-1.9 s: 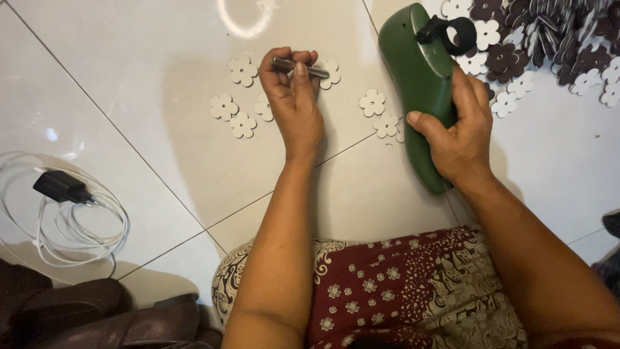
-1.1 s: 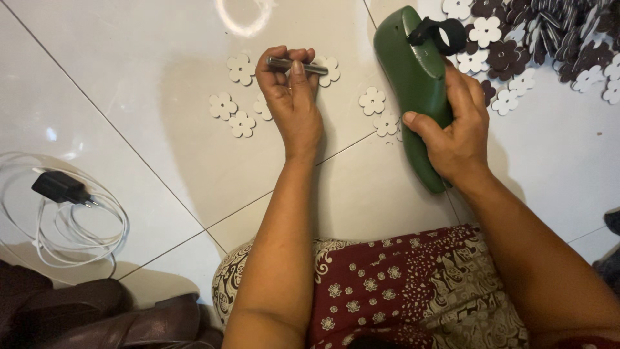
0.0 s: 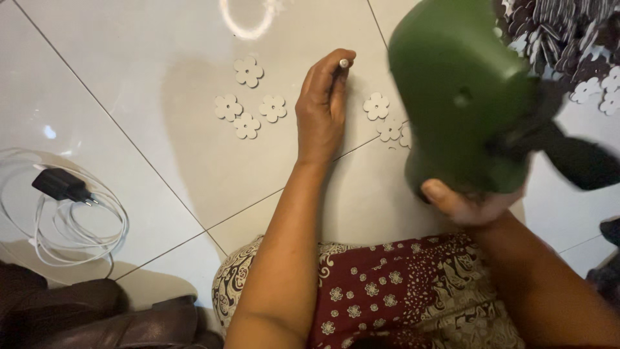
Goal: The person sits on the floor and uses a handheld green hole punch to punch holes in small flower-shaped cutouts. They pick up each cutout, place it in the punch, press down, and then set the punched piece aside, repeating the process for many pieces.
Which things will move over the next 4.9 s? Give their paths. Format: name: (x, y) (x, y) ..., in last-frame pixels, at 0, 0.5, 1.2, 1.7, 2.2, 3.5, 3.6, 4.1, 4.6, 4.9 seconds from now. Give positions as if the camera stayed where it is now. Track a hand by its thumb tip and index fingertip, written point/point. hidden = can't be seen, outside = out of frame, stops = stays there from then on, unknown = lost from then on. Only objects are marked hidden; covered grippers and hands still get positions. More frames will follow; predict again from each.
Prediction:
green shoe last: (463, 107) (385, 111) (472, 77) (502, 68) (499, 67) (412, 96) (412, 96) (411, 97) (485, 112) (436, 102)
metal punch rod: (343, 65) (338, 70) (332, 76) (256, 89) (299, 76) (307, 76) (308, 75) (335, 71) (354, 81) (352, 81)
white flower cutout: hidden hidden (343, 83) (410, 103) stops
left hand: (342, 74)/(347, 55) (340, 77)/(342, 53) (336, 85)/(336, 73) (282, 107)/(255, 85) (319, 71)/(305, 59) (313, 70)/(299, 56) (314, 69)/(300, 56) (343, 78)/(346, 65) (350, 87)/(357, 75) (348, 88)/(355, 74)
right hand: (414, 175)/(456, 104) (393, 172)/(427, 102) (465, 121)/(491, 72) (492, 101)/(514, 61) (487, 95)/(506, 64) (403, 126)/(441, 69) (403, 126)/(441, 70) (402, 126)/(441, 71) (416, 164)/(447, 89) (412, 170)/(451, 89)

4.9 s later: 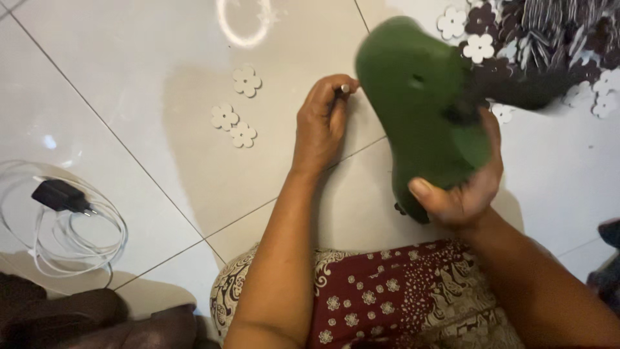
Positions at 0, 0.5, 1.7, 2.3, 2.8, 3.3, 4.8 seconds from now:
green shoe last: (424, 111) (456, 86) (450, 85) (439, 87) (434, 88) (430, 89) (469, 110)
metal punch rod: (344, 90) (270, 84) (300, 77) (315, 80) (312, 80) (311, 80) (354, 82)
left hand: (341, 97)/(347, 84) (281, 95)/(284, 75) (303, 77)/(282, 53) (319, 80)/(303, 62) (315, 77)/(299, 57) (314, 79)/(298, 57) (353, 88)/(360, 75)
right hand: (403, 178)/(439, 99) (449, 135)/(472, 89) (446, 117)/(460, 81) (436, 118)/(448, 85) (429, 119)/(445, 82) (426, 120)/(439, 84) (433, 175)/(463, 100)

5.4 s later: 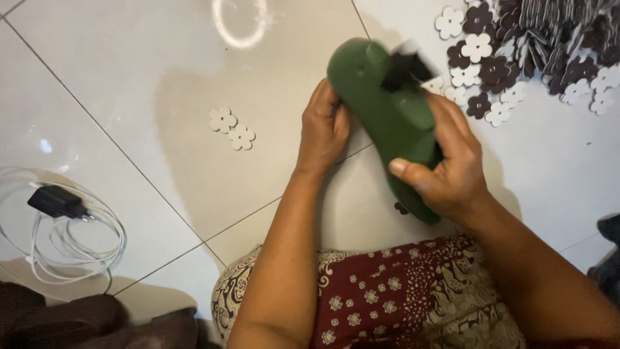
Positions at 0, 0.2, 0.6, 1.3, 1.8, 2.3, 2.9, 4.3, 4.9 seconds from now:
green shoe last: (387, 116) (440, 92) (449, 86) (447, 88) (426, 91) (423, 93) (418, 95) (411, 100) (436, 90)
metal punch rod: (307, 82) (289, 81) (349, 93) (269, 87) (275, 80) (281, 80) (290, 77) (258, 81) (311, 95)
white flower cutout: (339, 92) (339, 92) (367, 102) (380, 99) stops
white flower cutout: (223, 119) (223, 119) (223, 119) (293, 98) (314, 94) stops
white flower cutout: (241, 137) (241, 137) (241, 137) (241, 137) (241, 137) (241, 137) (241, 137) (241, 137) (272, 124)
left hand: (345, 97)/(350, 74) (302, 84)/(301, 69) (351, 105)/(351, 91) (268, 99)/(264, 82) (274, 78)/(262, 52) (283, 76)/(271, 53) (295, 76)/(288, 54) (268, 74)/(259, 63) (316, 113)/(313, 101)
right hand: (404, 164)/(424, 97) (436, 137)/(449, 94) (450, 117)/(461, 82) (442, 118)/(454, 84) (425, 124)/(435, 89) (422, 123)/(436, 83) (417, 126)/(431, 85) (407, 148)/(417, 100) (430, 129)/(441, 97)

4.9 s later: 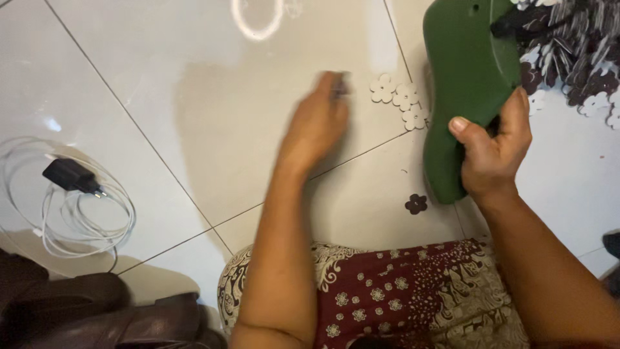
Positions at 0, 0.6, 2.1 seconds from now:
green shoe last: (467, 87) (435, 96) (416, 106)
metal punch rod: (338, 85) (307, 89) (329, 78)
left hand: (342, 104)/(339, 91) (328, 106)/(308, 97) (336, 89)/(341, 85)
right hand: (457, 125)/(471, 95) (434, 130)/(452, 82) (418, 136)/(444, 78)

